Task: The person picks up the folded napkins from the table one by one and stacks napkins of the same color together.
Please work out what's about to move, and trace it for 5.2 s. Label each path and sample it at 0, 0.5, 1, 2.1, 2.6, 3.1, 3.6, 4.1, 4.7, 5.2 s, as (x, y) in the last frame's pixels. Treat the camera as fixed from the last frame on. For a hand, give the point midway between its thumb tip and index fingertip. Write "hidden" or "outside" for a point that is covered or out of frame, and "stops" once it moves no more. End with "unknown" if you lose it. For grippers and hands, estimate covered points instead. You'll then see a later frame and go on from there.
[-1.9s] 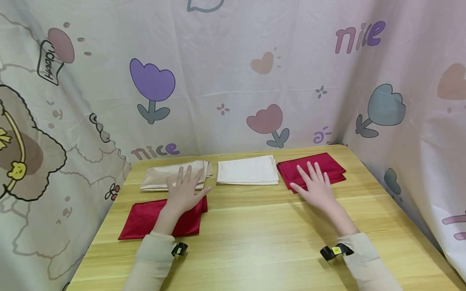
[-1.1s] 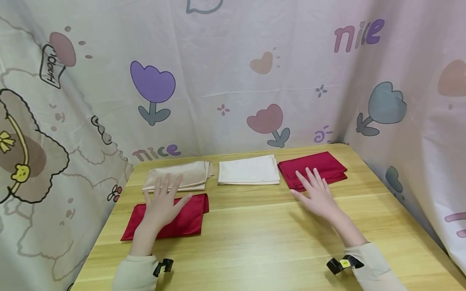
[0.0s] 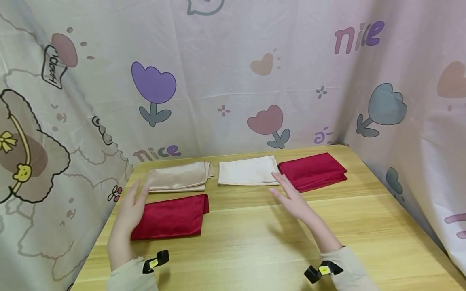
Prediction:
left hand: (136, 184) (120, 196) unknown
right hand: (268, 182) (246, 188) (230, 195) (214, 196) (204, 197) (192, 201) (186, 209) stops

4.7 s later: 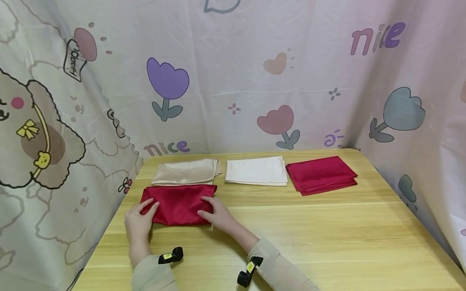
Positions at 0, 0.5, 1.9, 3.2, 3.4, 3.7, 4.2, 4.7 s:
folded red satin napkin: (178, 205) (179, 202) (190, 198) (217, 193) (221, 193) (225, 192) (233, 191) (240, 191)
left hand: (147, 203) (147, 202) (157, 197) (186, 192) (190, 191) (195, 190) (204, 189) (211, 189)
right hand: (193, 206) (196, 205) (208, 200) (236, 194) (240, 194) (245, 193) (252, 191) (258, 191)

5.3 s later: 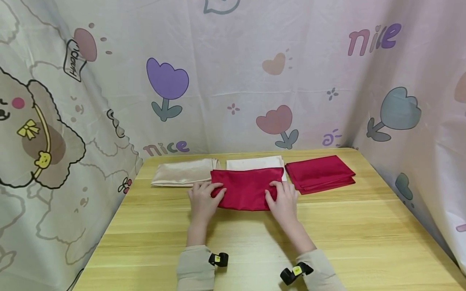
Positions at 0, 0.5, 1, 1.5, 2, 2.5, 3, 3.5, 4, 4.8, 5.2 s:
folded red satin napkin: (247, 189) (253, 189) (259, 190) (264, 191) (269, 190) (276, 190) (283, 192) (289, 193) (296, 191) (303, 184) (306, 181)
left hand: (219, 187) (227, 188) (232, 189) (237, 189) (242, 189) (248, 190) (255, 191) (262, 191) (268, 189) (275, 184) (279, 183)
right hand: (265, 190) (271, 189) (277, 190) (283, 191) (289, 191) (296, 192) (304, 194) (310, 195) (318, 193) (326, 184) (329, 181)

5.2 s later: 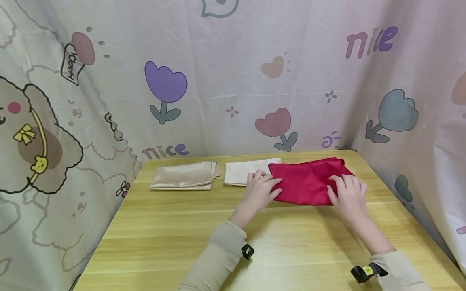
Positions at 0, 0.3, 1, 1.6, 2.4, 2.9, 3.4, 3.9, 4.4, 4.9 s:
folded red satin napkin: (305, 184) (309, 181) (314, 180) (317, 179) (322, 176) (321, 174) (320, 173) stops
left hand: (278, 186) (281, 185) (287, 186) (291, 185) (298, 182) stops
right hand: (329, 183) (332, 181) (339, 180) (340, 176) (347, 173) (346, 170) (344, 169) (339, 169) (338, 170) (335, 173)

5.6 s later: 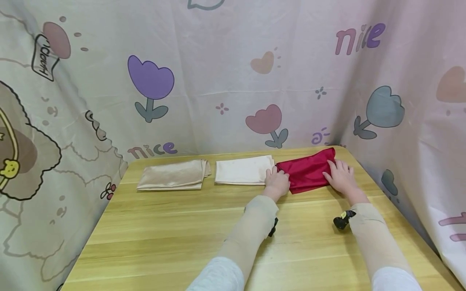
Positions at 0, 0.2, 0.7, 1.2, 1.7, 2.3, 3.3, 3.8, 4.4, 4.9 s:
left hand: (287, 180) (287, 180) (287, 181) (286, 180) (287, 180) (288, 182) (279, 177) (266, 175) (238, 167) (215, 170)
right hand: (325, 167) (324, 167) (323, 169) (324, 169) (327, 169) (333, 170) (337, 169) (335, 164) (304, 162) (289, 166)

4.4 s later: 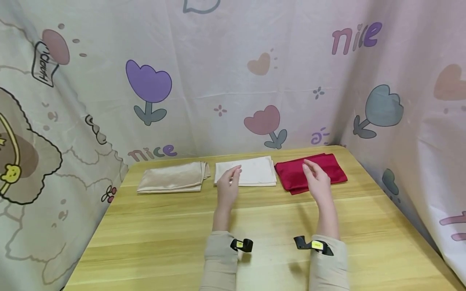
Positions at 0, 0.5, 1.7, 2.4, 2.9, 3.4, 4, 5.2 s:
left hand: (236, 169) (213, 172) (214, 177) (217, 175) (219, 177) (222, 179) (223, 180) (223, 174)
right hand: (302, 162) (287, 166) (263, 176) (259, 176) (258, 178) (259, 179) (262, 177) (261, 170)

